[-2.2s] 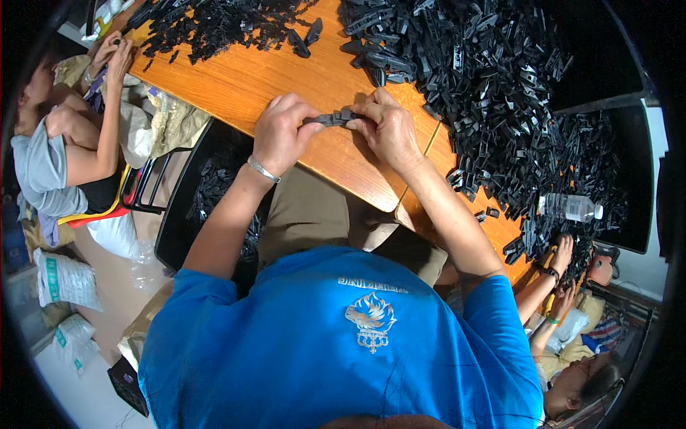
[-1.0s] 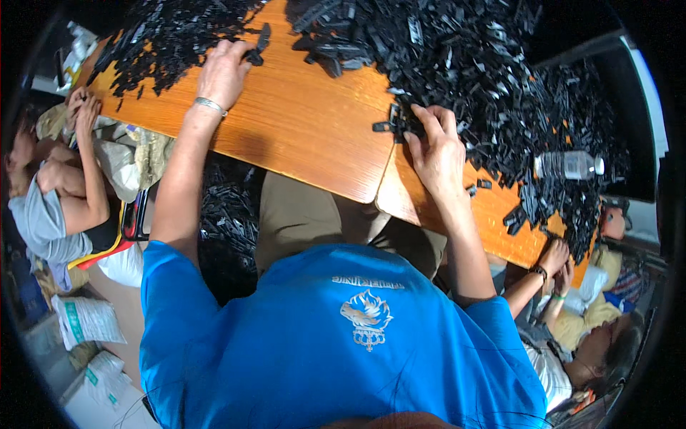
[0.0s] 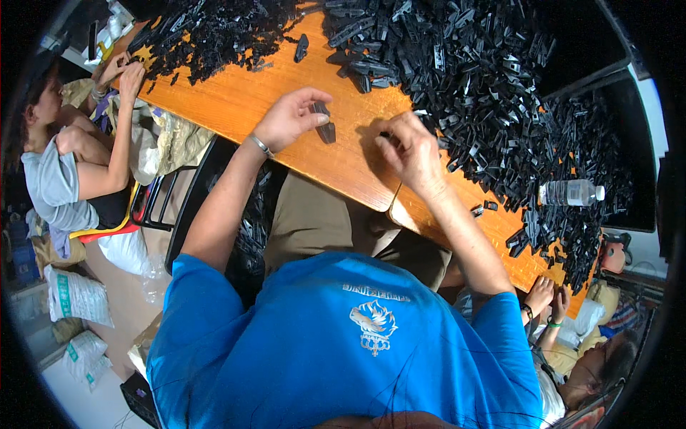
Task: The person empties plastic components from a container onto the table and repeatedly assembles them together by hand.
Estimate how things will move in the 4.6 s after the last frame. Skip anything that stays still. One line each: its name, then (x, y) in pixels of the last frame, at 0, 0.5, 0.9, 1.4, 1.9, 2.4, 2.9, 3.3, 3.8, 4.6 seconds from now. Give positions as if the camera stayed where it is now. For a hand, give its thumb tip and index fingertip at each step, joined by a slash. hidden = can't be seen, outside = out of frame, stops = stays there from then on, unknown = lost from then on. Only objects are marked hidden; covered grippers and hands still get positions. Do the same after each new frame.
long black plastic clip piece: (324, 122) (339, 107) (341, 120) (320, 130) (251, 190) hidden hidden hidden hidden hidden
small black plastic clip piece: (388, 137) (367, 146) (367, 147) (340, 128) (263, 192) hidden hidden hidden hidden hidden
long black plastic clip piece: (301, 48) (301, 48) (301, 48) (301, 48) (301, 48) (304, 43) (334, 124) (334, 128) (326, 126) hidden
small black plastic clip piece: hidden hidden hidden hidden hidden (401, 150) (379, 147) (361, 129) (340, 125) hidden
left hand: (326, 118)/(330, 100) (329, 105)/(341, 92) (336, 125)/(343, 108) (316, 139)/(314, 126) (246, 161)/(256, 141) (306, 50)/(296, 37) (332, 129)/(331, 116) (320, 133)/(319, 121) (324, 135)/(322, 125) (363, 77)/(365, 66)
right hand: (381, 142)/(383, 132) (373, 157)/(372, 140) (370, 154)/(375, 145) (351, 136)/(348, 123) (332, 170)/(328, 157) (408, 158)/(410, 152) (369, 153)/(374, 134) (365, 141)/(367, 125) (342, 132)/(343, 124) (401, 137)/(400, 132)

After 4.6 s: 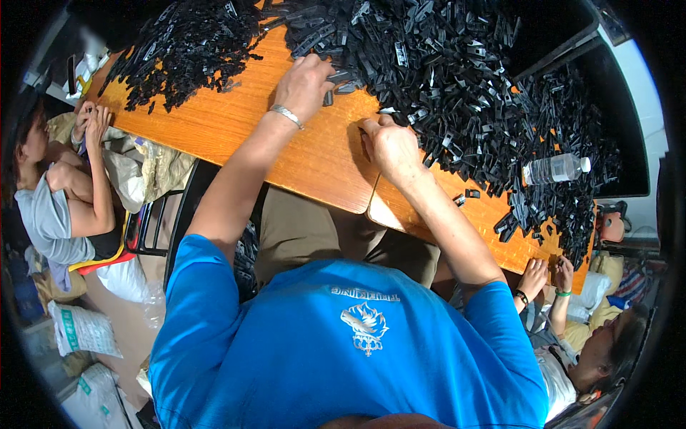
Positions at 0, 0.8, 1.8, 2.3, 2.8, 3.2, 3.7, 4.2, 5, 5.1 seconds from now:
long black plastic clip piece: (328, 95) (311, 146) hidden hidden hidden hidden hidden hidden hidden hidden
long black plastic clip piece: hidden (320, 99) (320, 99) (320, 119) (316, 131) (326, 144) (333, 148) (317, 150) hidden hidden
small black plastic clip piece: hidden hidden hidden hidden (364, 121) (362, 123) (347, 148) (342, 148) hidden hidden
left hand: (329, 84)/(330, 72) (303, 135)/(297, 130) (238, 169)/(245, 153) (308, 116)/(323, 111) (323, 136)/(315, 125) (317, 151)/(319, 139) (326, 152)/(327, 145) (311, 154)/(308, 141) (233, 181)/(236, 161) (252, 128)/(253, 108)
right hand: (373, 137)/(371, 133) (371, 156)/(364, 135) (341, 145)/(340, 139) (364, 120)/(363, 116) (377, 126)/(371, 115) (366, 127)/(361, 114) (332, 160)/(334, 140) (345, 157)/(347, 142) (333, 136)/(338, 125) (358, 109)/(367, 95)

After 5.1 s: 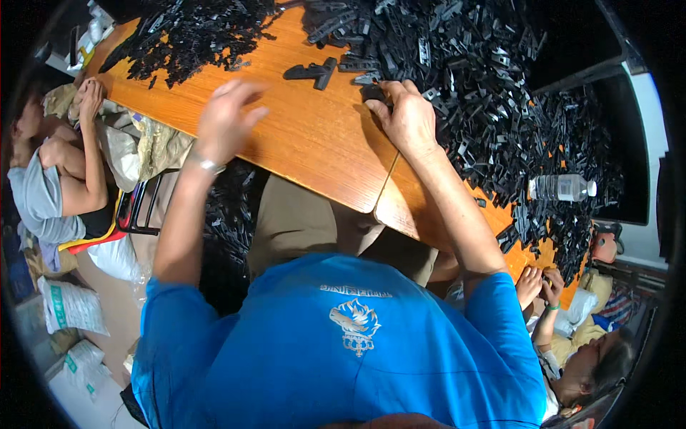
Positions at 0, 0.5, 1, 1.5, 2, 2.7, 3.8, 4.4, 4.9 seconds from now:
long black plastic clip piece: (302, 72) (304, 84) (323, 134) (323, 132) (279, 159) hidden hidden hidden hidden
small black plastic clip piece: (373, 93) (378, 108) (371, 129) (346, 131) (292, 159) hidden hidden hidden hidden
long black plastic clip piece: (326, 73) (326, 73) (326, 73) (326, 73) (326, 73) (333, 102) (306, 126) hidden hidden
small black plastic clip piece: hidden (350, 98) (350, 98) (350, 98) (350, 98) hidden (318, 124) hidden hidden
left hand: (258, 112)/(261, 90) (297, 90)/(294, 82) (318, 137)/(316, 120) (318, 139)/(314, 126) (263, 165)/(264, 153) (319, 105)/(317, 99) (303, 132)/(298, 124) (357, 88)/(346, 83) (363, 82)/(357, 69)
right hand: (374, 103)/(384, 89) (367, 112)/(369, 101) (373, 135)/(375, 117) (349, 142)/(352, 126) (302, 158)/(301, 146) (370, 137)/(364, 128) (314, 135)/(316, 122) (382, 111)/(375, 103) (375, 133)/(372, 124)

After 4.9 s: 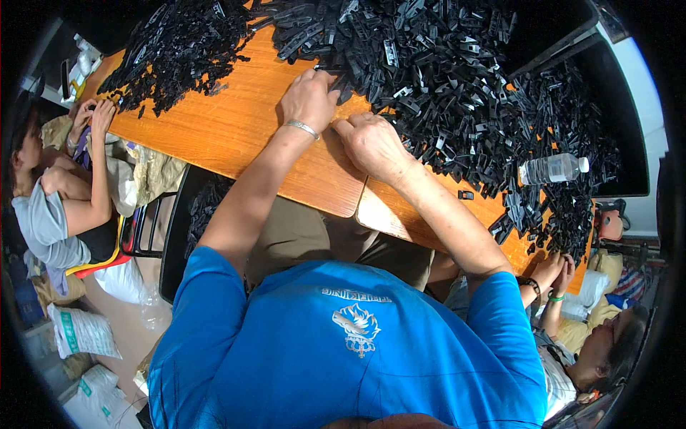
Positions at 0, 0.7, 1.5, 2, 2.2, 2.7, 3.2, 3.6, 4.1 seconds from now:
long black plastic clip piece: (334, 86) (306, 133) (276, 148) hidden hidden hidden hidden hidden hidden
small black plastic clip piece: (338, 119) (337, 124) (288, 147) hidden hidden hidden hidden hidden hidden
long black plastic clip piece: hidden (345, 92) (345, 92) (345, 92) (346, 89) (302, 109) (307, 131) (273, 144) hidden
small black plastic clip piece: hidden hidden hidden hidden hidden (343, 146) (330, 127) (285, 144) hidden
left hand: (335, 91)/(328, 79) (300, 144)/(298, 134) (270, 156)/(267, 146) (331, 106)/(326, 84) (350, 99)/(344, 79) (299, 118)/(294, 110) (301, 138)/(298, 128) (268, 151)/(267, 143) (317, 84)/(318, 67)
right hand: (350, 139)/(346, 131) (346, 131)/(349, 124) (293, 156)/(293, 146) (367, 133)/(375, 125) (364, 138)/(365, 130) (355, 150)/(354, 144) (335, 135)/(334, 122) (288, 151)/(289, 144) (383, 135)/(377, 125)

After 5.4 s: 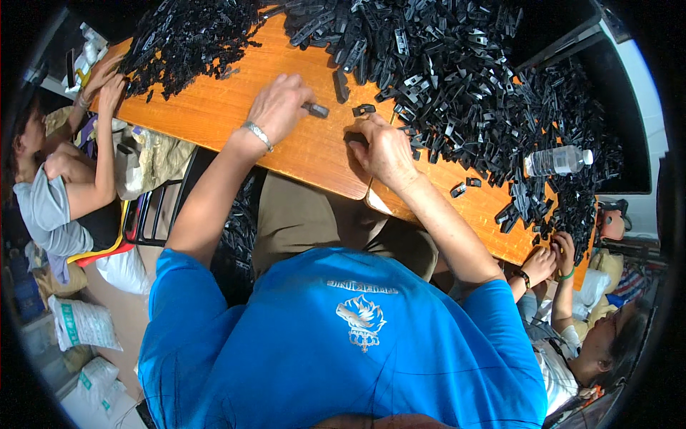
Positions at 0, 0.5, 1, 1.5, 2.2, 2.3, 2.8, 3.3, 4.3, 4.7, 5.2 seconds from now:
long black plastic clip piece: (316, 109) (308, 128) (274, 146) hidden hidden hidden hidden hidden hidden hidden hidden
small black plastic clip piece: (355, 137) (327, 124) (286, 145) hidden hidden hidden hidden hidden hidden hidden hidden
long black plastic clip piece: (341, 86) (341, 86) (341, 86) (341, 88) (323, 123) (321, 126) (322, 126) (319, 122) (237, 192) hidden hidden
small black plastic clip piece: (363, 109) (363, 109) (363, 109) (362, 117) (359, 127) (352, 128) (340, 126) (333, 112) (247, 198) hidden hidden
long black plastic clip piece: hidden hidden hidden hidden hidden hidden hidden hidden hidden (342, 53) (315, 70)
small black plastic clip piece: hidden hidden hidden hidden hidden hidden hidden hidden hidden (374, 99) (361, 111)
left hand: (301, 108)/(309, 99) (306, 134)/(300, 124) (269, 155)/(266, 146) (342, 82)/(330, 70) (307, 132)/(305, 117) (307, 131)/(305, 117) (315, 133)/(312, 123) (315, 128)/(309, 119) (230, 172)/(237, 161) (349, 62)/(342, 41) (315, 79)/(309, 62)
right hand: (356, 143)/(361, 133) (333, 132)/(334, 117) (291, 154)/(291, 143) (368, 123)/(364, 119) (363, 139)/(364, 127) (355, 138)/(356, 127) (347, 135)/(345, 122) (328, 117)/(333, 107) (356, 129)/(355, 122) (387, 103)/(383, 98) (376, 114)/(373, 104)

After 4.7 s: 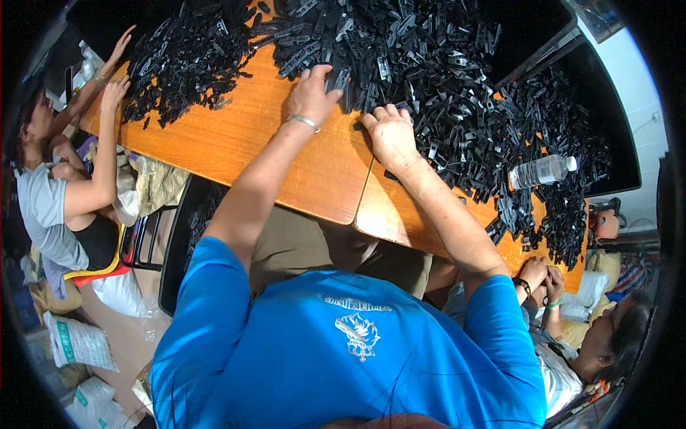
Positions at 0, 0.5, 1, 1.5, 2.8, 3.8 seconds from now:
long black plastic clip piece: (328, 82) (303, 100) (307, 155) (307, 158) hidden hidden
small black plastic clip piece: (359, 125) (347, 138) (335, 166) (328, 154) hidden hidden
long black plastic clip piece: hidden (322, 112) (322, 112) (322, 112) (312, 131) (308, 149)
small black plastic clip piece: hidden hidden hidden hidden (347, 165) (328, 147)
left hand: (335, 91)/(328, 70) (303, 108)/(297, 91) (300, 165)/(300, 147) (300, 165)/(296, 156) (300, 136)/(293, 135) (303, 156)/(299, 145)
right hand: (371, 129)/(368, 124) (362, 141)/(358, 132) (342, 174)/(341, 166) (333, 160)/(332, 149) (337, 174)/(336, 161) (334, 157)/(332, 142)

